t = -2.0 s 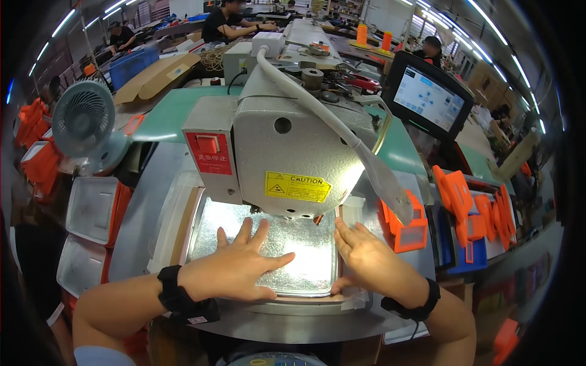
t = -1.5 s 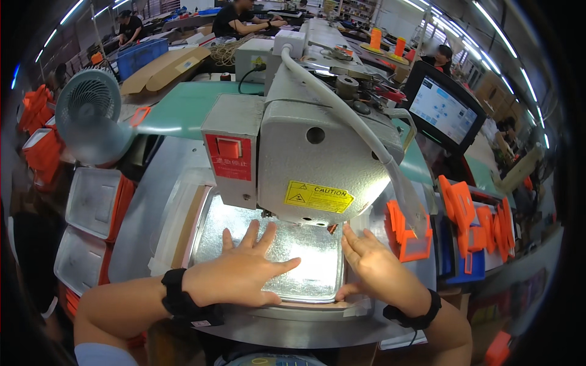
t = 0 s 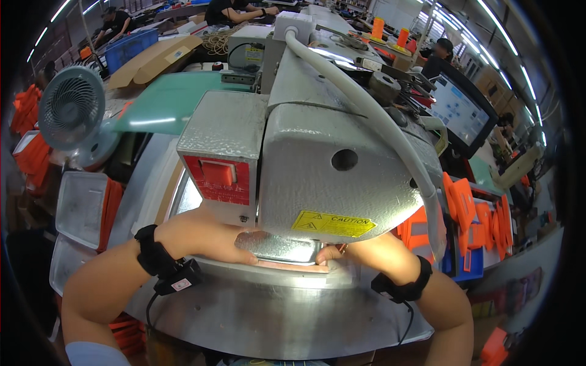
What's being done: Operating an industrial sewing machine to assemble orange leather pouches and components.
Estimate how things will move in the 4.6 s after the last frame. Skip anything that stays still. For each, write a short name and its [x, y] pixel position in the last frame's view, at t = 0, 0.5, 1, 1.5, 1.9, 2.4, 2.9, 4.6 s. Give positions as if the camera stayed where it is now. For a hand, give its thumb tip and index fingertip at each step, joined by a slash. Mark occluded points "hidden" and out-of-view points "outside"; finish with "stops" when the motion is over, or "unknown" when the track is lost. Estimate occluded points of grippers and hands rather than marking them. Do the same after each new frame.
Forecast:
orange pouch shell with silver lining: [261, 233] [277, 245] [283, 244] [280, 226] [279, 258] [246, 264] [167, 281] [76, 285]
left hand: [254, 263]/[265, 230] [276, 254]/[274, 224] [296, 260]/[290, 231] [292, 260]/[287, 211] [249, 261]/[239, 222] [169, 265]/[169, 236] [144, 317]/[143, 300] [116, 278]/[140, 255]
right hand: [319, 258]/[321, 217] [348, 238]/[343, 204] [348, 254]/[344, 195] [350, 256]/[348, 214] [346, 281]/[360, 240] [325, 263]/[329, 250] [267, 300]/[257, 276] [355, 233]/[359, 236]

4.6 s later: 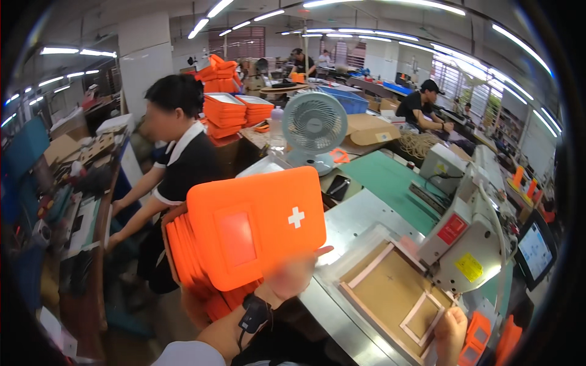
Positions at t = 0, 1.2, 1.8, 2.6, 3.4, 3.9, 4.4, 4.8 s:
orange pouch shell with silver lining: [258, 224] [280, 187] [285, 186] stops
small orange window frame: [473, 352] [473, 352] [473, 352] [473, 352] [473, 352] [469, 354] [458, 322] [435, 311]
left hand: [299, 247]/[331, 248] [253, 184]/[250, 186] [365, 327]/[385, 318] [406, 323]/[412, 320] [407, 321]/[415, 318] [409, 321]/[415, 319] [400, 316]/[411, 312] [399, 314]/[411, 309]
right hand: [449, 312]/[449, 317] [467, 314]/[466, 311] [489, 338]/[496, 328] [451, 362]/[481, 348] [450, 363]/[467, 346] [453, 362]/[468, 352] [450, 334]/[456, 319] [427, 320]/[436, 312]

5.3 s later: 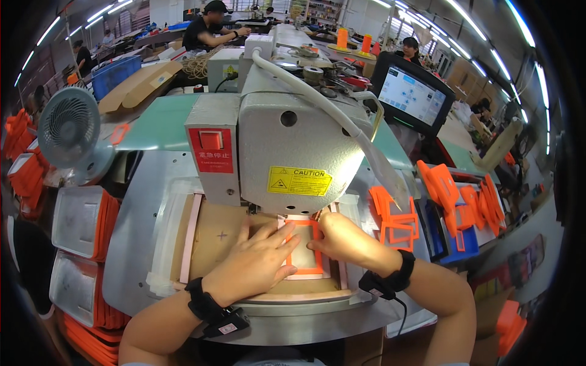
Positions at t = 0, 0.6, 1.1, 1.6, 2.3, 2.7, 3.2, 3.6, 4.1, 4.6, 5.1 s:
orange pouch shell with silver lining: hidden hidden hidden hidden hidden hidden hidden hidden hidden [441, 308] [403, 307]
left hand: [292, 267]/[295, 239] [290, 271]/[303, 243] [284, 289]/[309, 273] [287, 287]/[309, 270] [289, 284]/[311, 269] [289, 285]/[310, 269] [288, 283]/[309, 268] [267, 258]/[263, 257] [214, 232]/[220, 219] [291, 276]/[305, 264] [291, 274]/[304, 260]
right hand: [312, 241]/[315, 215] [326, 244]/[316, 228] [324, 268]/[318, 230] [318, 249]/[312, 220] [305, 217]/[297, 204] [312, 225]/[304, 214] [321, 237]/[320, 231] [319, 259]/[314, 245] [325, 259]/[321, 247] [355, 261]/[356, 256] [414, 321]/[413, 327]

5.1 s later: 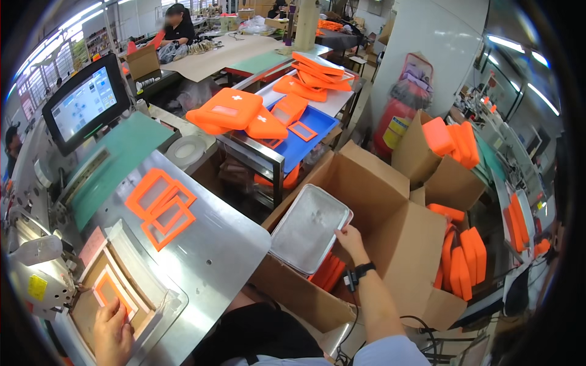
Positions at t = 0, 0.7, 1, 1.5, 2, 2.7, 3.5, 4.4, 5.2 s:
orange pouch shell with silver lining: [309, 229] [339, 188] [327, 185] [229, 335] [80, 357] [88, 342] [101, 318] [102, 316] [107, 316]
left hand: [125, 326]/[123, 308] [126, 336]/[119, 313] [190, 354]/[186, 329] outside unknown
right hand: [335, 230]/[340, 233] [357, 210]/[356, 213] [371, 206]/[365, 207] [229, 308]/[232, 309] [128, 291]/[102, 251] [142, 311]/[122, 307] [165, 310]/[160, 306] [164, 314]/[157, 306] [161, 313]/[153, 305]

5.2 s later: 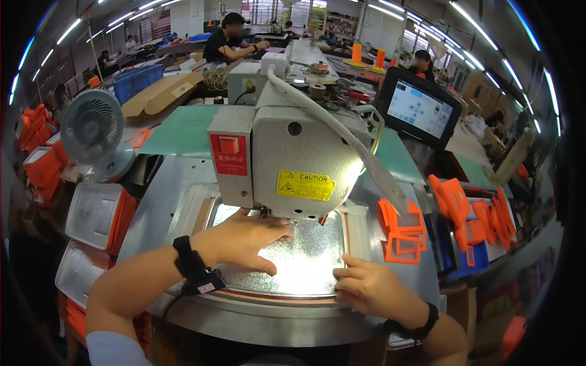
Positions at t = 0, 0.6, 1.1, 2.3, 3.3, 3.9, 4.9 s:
orange pouch shell with silver lining: [277, 252] [275, 252] [280, 249] [284, 252] [272, 259] [268, 256] [257, 256]
left hand: [273, 270]/[286, 235] [276, 302]/[286, 257] [272, 301]/[285, 260] [267, 303]/[290, 258] [283, 306]/[302, 268] [282, 305]/[299, 267] [267, 303]/[288, 268]
right hand: [340, 297]/[343, 288] [344, 290]/[344, 280] [351, 294]/[339, 287] [335, 282]/[341, 239] [346, 296]/[346, 228] [344, 297]/[344, 226] [333, 299]/[334, 232]

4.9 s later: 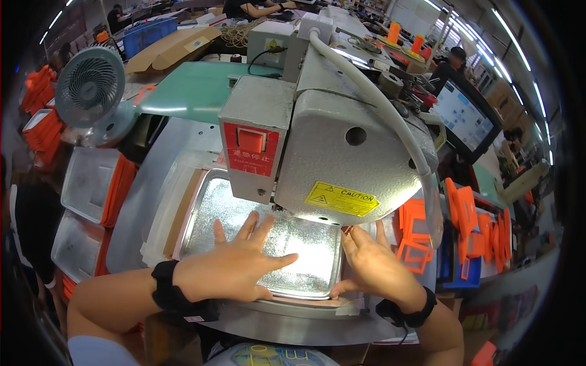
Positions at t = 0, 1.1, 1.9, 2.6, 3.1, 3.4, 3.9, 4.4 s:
orange pouch shell with silver lining: [263, 242] [268, 226] [300, 230] [286, 222] [285, 237] [279, 235] [231, 232] [87, 237]
left hand: [269, 296]/[295, 260] [261, 254]/[274, 225] [293, 240]/[285, 211] [294, 242]/[290, 209] [264, 259]/[258, 214] [208, 225]/[205, 209] [204, 302]/[193, 260] [88, 292]/[92, 283]
right hand: [335, 296]/[348, 226] [321, 251]/[322, 209] [367, 202]/[347, 186] [350, 243]/[347, 193] [343, 272]/[362, 222] [344, 264]/[355, 237] [301, 253]/[299, 234] [268, 294]/[247, 275]

